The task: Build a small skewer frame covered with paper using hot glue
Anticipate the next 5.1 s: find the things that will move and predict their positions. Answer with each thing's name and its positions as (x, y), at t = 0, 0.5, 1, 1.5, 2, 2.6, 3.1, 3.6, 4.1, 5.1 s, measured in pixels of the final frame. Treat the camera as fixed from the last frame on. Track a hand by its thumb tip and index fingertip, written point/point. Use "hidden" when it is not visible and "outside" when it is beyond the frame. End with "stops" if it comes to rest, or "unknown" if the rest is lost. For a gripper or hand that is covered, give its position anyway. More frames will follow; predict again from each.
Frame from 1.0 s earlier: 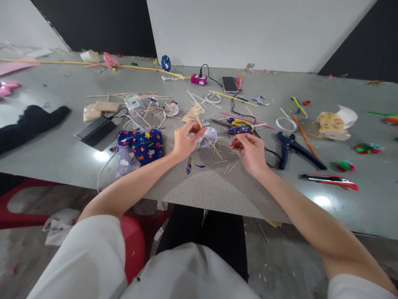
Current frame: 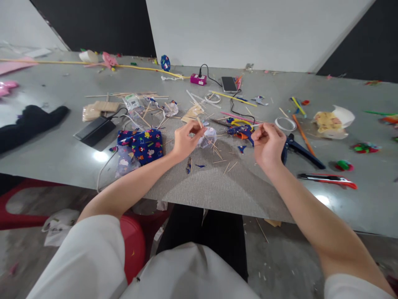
small skewer frame with patterned paper: (208, 137) (208, 138) (208, 140) (207, 140) (207, 142) (206, 142) (206, 142) (205, 144) stops
blue hot glue gun: (242, 132) (242, 132) (242, 132) (242, 132) (242, 131) (242, 133) (241, 134) (234, 134) (230, 135) (226, 135)
left hand: (206, 129)/(203, 131) (206, 129)/(203, 132) (207, 131)/(204, 133) (207, 132)/(204, 132) (208, 133)/(205, 134) (207, 132)/(204, 134) (207, 132)/(204, 134) (209, 135)/(204, 136) stops
right hand: (265, 122)/(263, 130) (269, 118)/(262, 132) (249, 131)/(248, 130) (252, 127)/(249, 127) (239, 137)/(251, 126) (237, 137)/(242, 133) (236, 138)/(242, 141) (229, 142)/(238, 141) (228, 143)/(233, 140) (229, 143)/(232, 144)

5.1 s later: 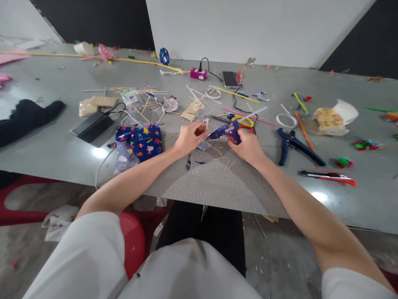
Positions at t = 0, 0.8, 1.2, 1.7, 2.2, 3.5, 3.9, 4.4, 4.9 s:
right hand: (229, 140)/(232, 140) (230, 140)/(235, 141) (230, 140)/(236, 142) (231, 140)/(236, 142) (232, 140)/(238, 142) (234, 141)/(239, 142) (235, 141)/(239, 142) stops

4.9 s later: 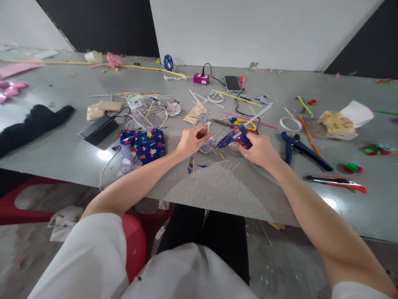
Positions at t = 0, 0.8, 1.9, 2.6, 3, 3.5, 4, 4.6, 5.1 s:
blue hot glue gun: (236, 136) (249, 128) stops
right hand: (240, 145)/(244, 146) (244, 136)/(253, 136) (220, 151)/(222, 152) (219, 151)/(221, 154) (219, 151)/(220, 153) (219, 151)/(220, 153) (220, 152)/(217, 150) stops

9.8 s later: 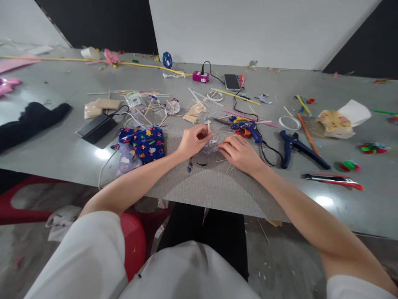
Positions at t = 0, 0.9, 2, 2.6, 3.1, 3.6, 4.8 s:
small skewer frame with patterned paper: (211, 145) (210, 145) (210, 145) (209, 144) (210, 144) (210, 144) (212, 134)
right hand: (222, 151)/(217, 150) (221, 151)/(216, 146) (223, 149)/(220, 138) (230, 145)/(237, 132) (250, 132)/(254, 131) (252, 126)/(249, 131) (234, 136)/(238, 137)

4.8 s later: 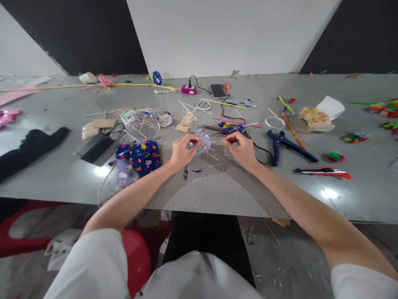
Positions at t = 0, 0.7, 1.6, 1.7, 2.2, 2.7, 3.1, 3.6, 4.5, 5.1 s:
small skewer frame with patterned paper: (202, 141) (208, 138) (210, 141) (210, 141) (209, 139) (207, 138) (206, 136) (201, 136) (205, 139) (205, 138)
left hand: (201, 141)/(199, 143) (205, 153)/(205, 158) (208, 157)/(205, 161) (207, 157)/(205, 161) (206, 154)/(206, 159) (205, 154)/(206, 157) (203, 151)/(205, 155) (202, 148)/(205, 151) (203, 157)/(204, 161) (204, 153)/(204, 157)
right hand: (223, 141)/(226, 142) (219, 145)/(221, 140) (226, 142)/(225, 143) (227, 141)/(226, 143) (228, 140)/(227, 143) (232, 138)/(229, 141) (235, 135)/(233, 138) (241, 131)/(239, 133) (238, 130)/(237, 133) (239, 149)/(238, 155)

